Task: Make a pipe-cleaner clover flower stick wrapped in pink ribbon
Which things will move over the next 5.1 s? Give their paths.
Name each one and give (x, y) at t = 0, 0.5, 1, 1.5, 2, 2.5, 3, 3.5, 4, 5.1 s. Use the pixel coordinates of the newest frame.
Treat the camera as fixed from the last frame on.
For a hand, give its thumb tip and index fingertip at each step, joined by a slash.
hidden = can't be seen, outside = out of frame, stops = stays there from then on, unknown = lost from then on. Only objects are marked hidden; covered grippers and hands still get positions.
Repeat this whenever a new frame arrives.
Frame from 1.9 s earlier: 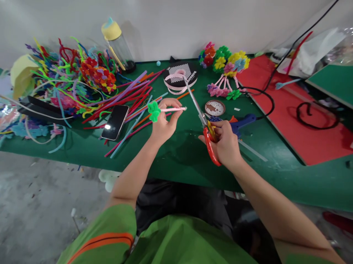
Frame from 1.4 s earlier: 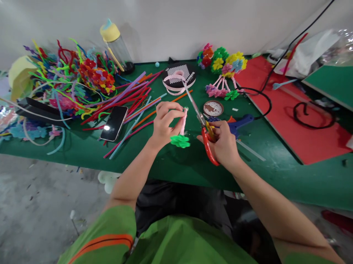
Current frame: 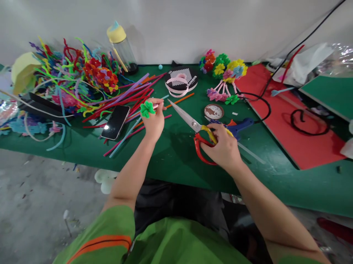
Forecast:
green pipe-cleaner clover on pink-wrapped stick: (148, 109) (160, 105) (185, 119) (202, 139) (202, 141) (203, 140) (202, 140) (201, 136) (202, 138) (203, 140)
scissors with red and yellow handles: (200, 132) (194, 141) (193, 143) (201, 151) stops
left hand: (162, 101)/(160, 102) (166, 103)/(168, 102) (182, 116)/(186, 117) (196, 131)/(201, 134) (197, 133)/(203, 140) (197, 133)/(202, 140) (196, 132)/(198, 139) (194, 130)/(198, 134) (197, 132)/(199, 137) (204, 136)/(202, 140)
right hand: (201, 141)/(207, 127) (200, 147)/(200, 132) (194, 147)/(195, 140) (209, 139)/(208, 141) (208, 139)/(209, 140) (209, 136)/(210, 139) (206, 139)/(209, 143) (207, 137)/(206, 142) (206, 142)/(210, 145) (207, 140)/(208, 142)

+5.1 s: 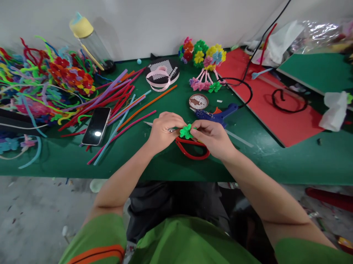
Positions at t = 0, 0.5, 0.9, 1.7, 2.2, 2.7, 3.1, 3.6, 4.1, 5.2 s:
green pipe-cleaner clover on pink-wrapped stick: (186, 131) (188, 131) (189, 137) (188, 134) (186, 133) (187, 126) (190, 128) (184, 120) (170, 106) (163, 103)
blue hot glue gun: (217, 116) (217, 116) (217, 116) (217, 116) (217, 116) (217, 116) (217, 116) (217, 116) (213, 119) (201, 110)
left hand: (187, 127)/(186, 132) (185, 126)/(186, 132) (184, 131)/(185, 134) (182, 125)/(185, 132) (183, 126)/(184, 133) (182, 123)/(181, 126) (184, 125)/(185, 130) (182, 121)/(180, 121) (167, 109)/(166, 107) (161, 105)/(162, 105)
right hand: (189, 130)/(191, 133) (191, 129)/(194, 129) (192, 132)/(194, 133) (192, 128)/(194, 134) (190, 131)/(196, 137) (193, 127)/(192, 132) (190, 131)/(192, 134) (198, 120)/(196, 121) (221, 117)/(224, 108) (200, 127)/(197, 109)

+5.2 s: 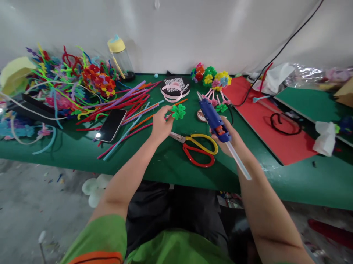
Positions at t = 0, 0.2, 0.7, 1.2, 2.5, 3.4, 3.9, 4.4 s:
blue hot glue gun: (214, 120) (217, 121) (211, 125) (207, 128) stops
right hand: (210, 135)/(208, 120) (210, 139)/(204, 127) (209, 141)/(204, 134) (206, 141)/(203, 133) (204, 142)/(202, 137) (205, 142)/(204, 139) stops

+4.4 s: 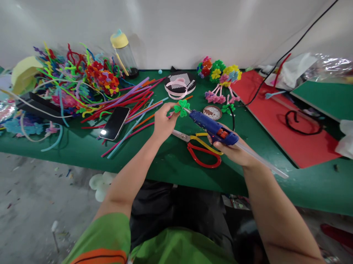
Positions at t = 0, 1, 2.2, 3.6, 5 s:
left hand: (182, 109)/(182, 107) (182, 109)/(181, 108) (181, 108)/(178, 107) (175, 109)/(177, 109) (176, 110)/(179, 110)

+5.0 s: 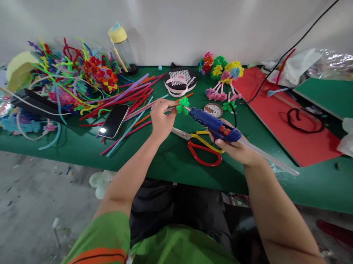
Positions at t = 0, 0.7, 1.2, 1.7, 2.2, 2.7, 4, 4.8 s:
blue hot glue gun: (215, 125) (216, 125) (218, 124) (242, 104) (228, 123) (235, 131) (269, 133) (269, 133)
right hand: (214, 140)/(210, 132) (215, 139)/(210, 132) (217, 139)/(210, 129) (228, 121)/(232, 112) (236, 130)/(235, 119) (247, 137)/(246, 126) (226, 116)/(222, 113) (202, 117)/(198, 117)

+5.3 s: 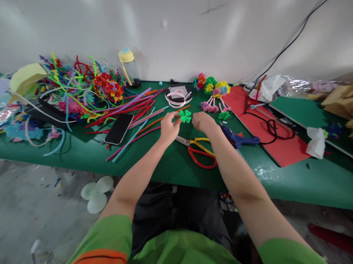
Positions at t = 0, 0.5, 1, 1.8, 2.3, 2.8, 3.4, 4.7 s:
right hand: (196, 123)/(193, 121) (195, 108)/(191, 110) (191, 113)/(186, 115) (190, 112)/(187, 114) (190, 111)/(187, 113) (190, 111)/(187, 113) (188, 114)/(186, 114) (184, 116)/(180, 108)

